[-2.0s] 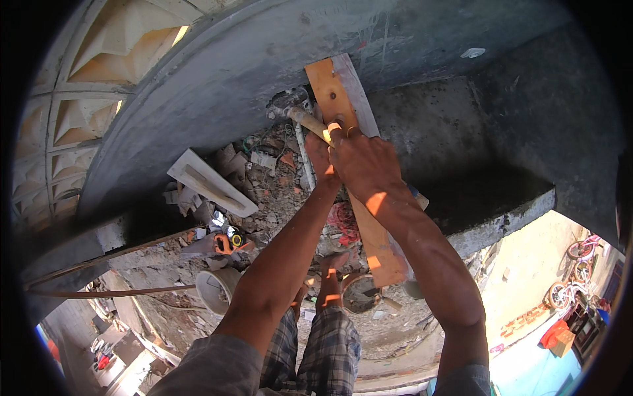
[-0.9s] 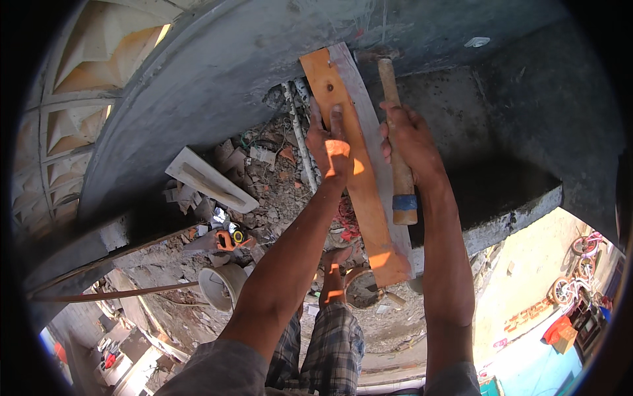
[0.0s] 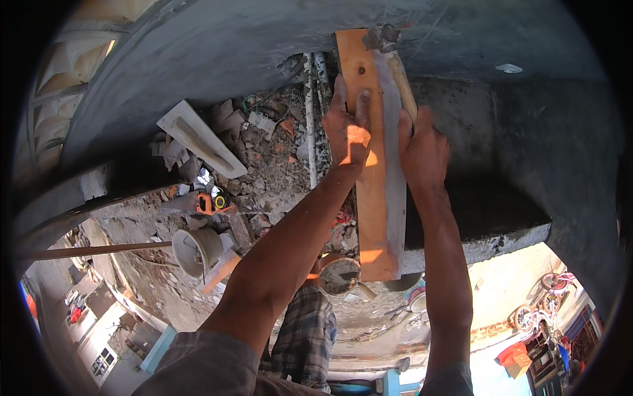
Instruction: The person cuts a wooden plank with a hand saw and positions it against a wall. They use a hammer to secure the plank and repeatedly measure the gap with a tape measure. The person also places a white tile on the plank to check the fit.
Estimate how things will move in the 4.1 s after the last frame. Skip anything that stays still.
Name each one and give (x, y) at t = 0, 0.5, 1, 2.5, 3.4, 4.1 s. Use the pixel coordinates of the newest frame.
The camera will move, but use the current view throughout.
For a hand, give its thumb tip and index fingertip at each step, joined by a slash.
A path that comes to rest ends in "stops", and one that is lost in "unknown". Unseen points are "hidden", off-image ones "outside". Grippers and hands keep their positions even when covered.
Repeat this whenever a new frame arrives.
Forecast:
wooden-handled hammer: (405, 91) (419, 90) (441, 111) (290, 204) stops
black and yellow tape measure: (221, 201) (221, 201) (221, 201) (221, 201) (219, 283) (204, 296)
orange plank with a knot and a grey edge: (378, 153) (377, 153) (372, 156) (378, 168) stops
left hand: (365, 93)/(347, 81) (364, 94)/(345, 81) (359, 91)/(340, 78) (241, 314)/(238, 303) (224, 278)/(228, 271) (215, 286)/(211, 286)
right hand: (402, 115)/(417, 117) (407, 113)/(419, 121) (421, 143)/(429, 152) (261, 202)/(265, 200) (221, 294)/(226, 276) (488, 304)/(498, 292)

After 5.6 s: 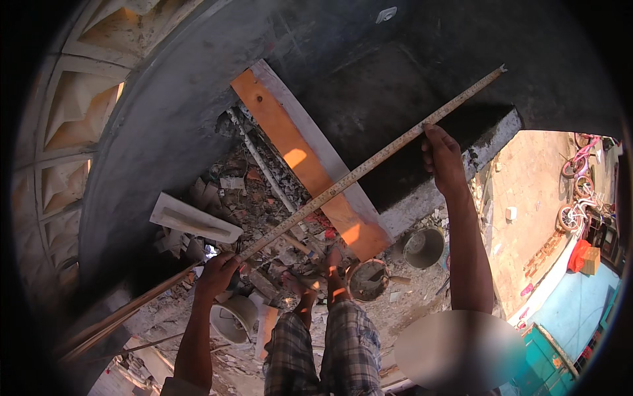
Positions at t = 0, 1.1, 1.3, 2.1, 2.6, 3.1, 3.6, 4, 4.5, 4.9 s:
black and yellow tape measure: (229, 273) (243, 269) (249, 269) (245, 270) (240, 274) (221, 281) (225, 287) (238, 292) (241, 292) (243, 291)
orange plank with a knot and a grey edge: (310, 158) (310, 158) (310, 158) (312, 165) (307, 165) (298, 170) (291, 173) (297, 170) stops
left hand: (238, 258)/(237, 263) (262, 256)/(256, 255) (265, 253)/(260, 253) (265, 256)/(261, 260) (262, 256)/(258, 261) (250, 266)/(245, 270) (255, 271)/(251, 274) (263, 268)/(259, 273) stops
right hand: (428, 127)/(426, 135) (445, 146)/(442, 155) (444, 163)/(450, 162) (349, 250)/(384, 215) (354, 248)/(385, 216) (344, 252)/(382, 227) (346, 252)/(378, 229) (348, 251)/(384, 228) stops

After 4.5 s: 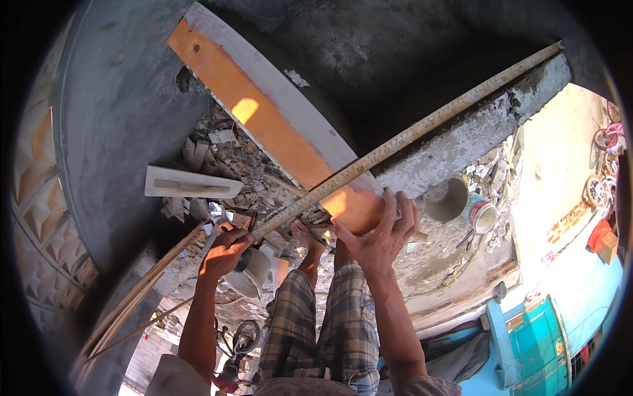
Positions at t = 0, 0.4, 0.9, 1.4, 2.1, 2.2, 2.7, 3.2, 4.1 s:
left hand: (249, 239)/(247, 240) (249, 238)/(247, 241) (251, 239)/(247, 233) (248, 241)/(248, 236) (250, 239)/(250, 236) (250, 238)/(249, 234) (247, 233)/(241, 227) (247, 235)/(247, 235) (253, 237)/(250, 232)
right hand: (336, 221)/(390, 193) (335, 221)/(389, 192) (336, 221)/(389, 192) (339, 218)/(388, 190) (340, 218)/(389, 189) (340, 218)/(388, 190) (336, 220)/(386, 190) (335, 229)/(390, 195) (331, 301)/(347, 274)

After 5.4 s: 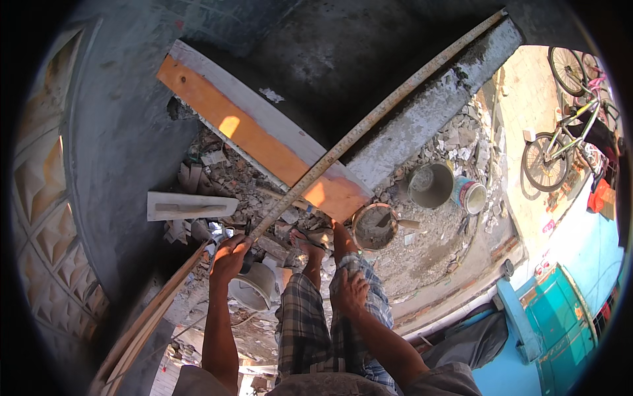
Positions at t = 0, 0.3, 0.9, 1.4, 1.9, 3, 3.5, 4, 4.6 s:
black and yellow tape measure: (241, 258) (256, 292) (290, 321) (289, 327) (288, 319) (290, 311) (284, 320) (254, 346) (253, 332)
left hand: (248, 242)/(246, 243) (261, 275)/(262, 281) (298, 317)/(299, 313) (292, 323)/(297, 318) (292, 317)/(282, 305) (301, 316)/(283, 300) (300, 340)/(282, 307) (269, 328)/(264, 315) (262, 326)/(261, 321)
right hand: (336, 293)/(348, 268) (338, 291)/(349, 266) (345, 290)/(350, 265) (342, 291)/(348, 270) (347, 293)/(351, 265) (332, 296)/(339, 272) (294, 329)/(291, 321) (424, 273)/(415, 269) (357, 283)/(351, 279)

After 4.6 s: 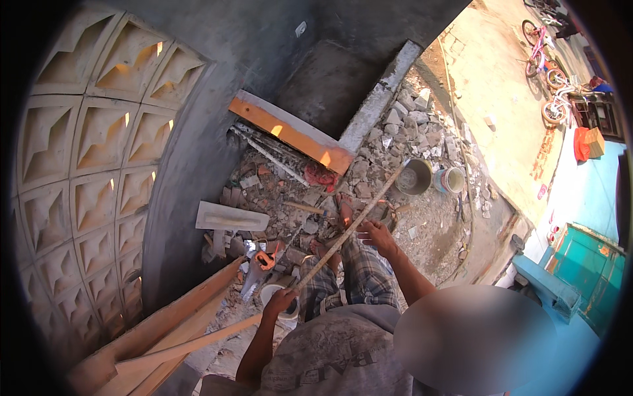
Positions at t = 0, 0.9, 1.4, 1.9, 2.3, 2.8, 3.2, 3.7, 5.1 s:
black and yellow tape measure: (289, 303) (295, 303) (300, 305) (305, 306) (311, 301) (320, 307) (328, 314) (325, 329) (326, 336)
thin orange plank with whitish smears: (317, 305) (317, 305) (317, 305) (317, 305) (317, 305) (317, 305) (317, 305) (317, 305) (335, 312)
left hand: (297, 292)/(296, 294) (303, 291)/(303, 295) (306, 292)/(307, 297) (310, 293)/(312, 298) (323, 296)/(315, 290) (330, 301)/(312, 291) (327, 307)/(325, 302) (316, 320)/(322, 321) (311, 338)/(316, 329)
right hand: (363, 220)/(359, 223) (375, 243)/(381, 239) (369, 248)/(377, 238) (362, 265)/(370, 248) (365, 264)/(371, 247) (367, 266)/(366, 257) (359, 276)/(358, 273) (358, 266)/(360, 248) (344, 321)/(332, 313)

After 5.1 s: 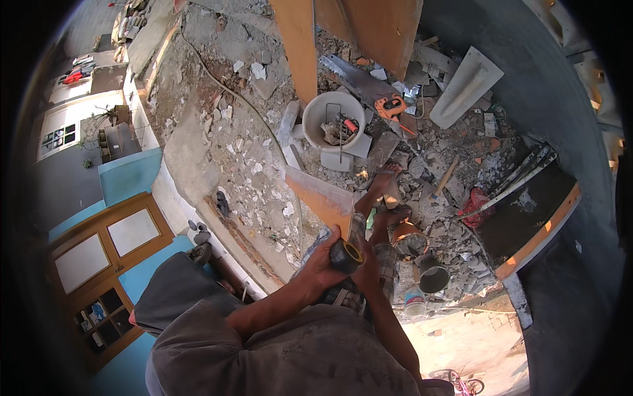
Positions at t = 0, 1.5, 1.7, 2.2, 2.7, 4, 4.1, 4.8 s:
black and yellow tape measure: (345, 256) (450, 244) (458, 268) (464, 310) (468, 313) hidden hidden hidden
thin orange plank with whitish smears: (326, 206) (465, 267) (484, 273) (482, 287) (482, 290) (510, 361) (515, 357) (508, 361)
left hand: (334, 227)/(351, 235) (482, 237)/(480, 234) (490, 262)/(489, 257) (494, 323)/(492, 308) (501, 326)/(496, 313) (462, 193)/(455, 184) (462, 195)/(455, 186) (447, 199)/(442, 190)
right hand: (346, 255)/(357, 237) (471, 357)/(495, 342) (446, 380)/(456, 356) (398, 362)/(408, 342) (394, 362)/(404, 335) (508, 365)/(498, 363) (512, 363)/(501, 362) (504, 376)/(504, 365)

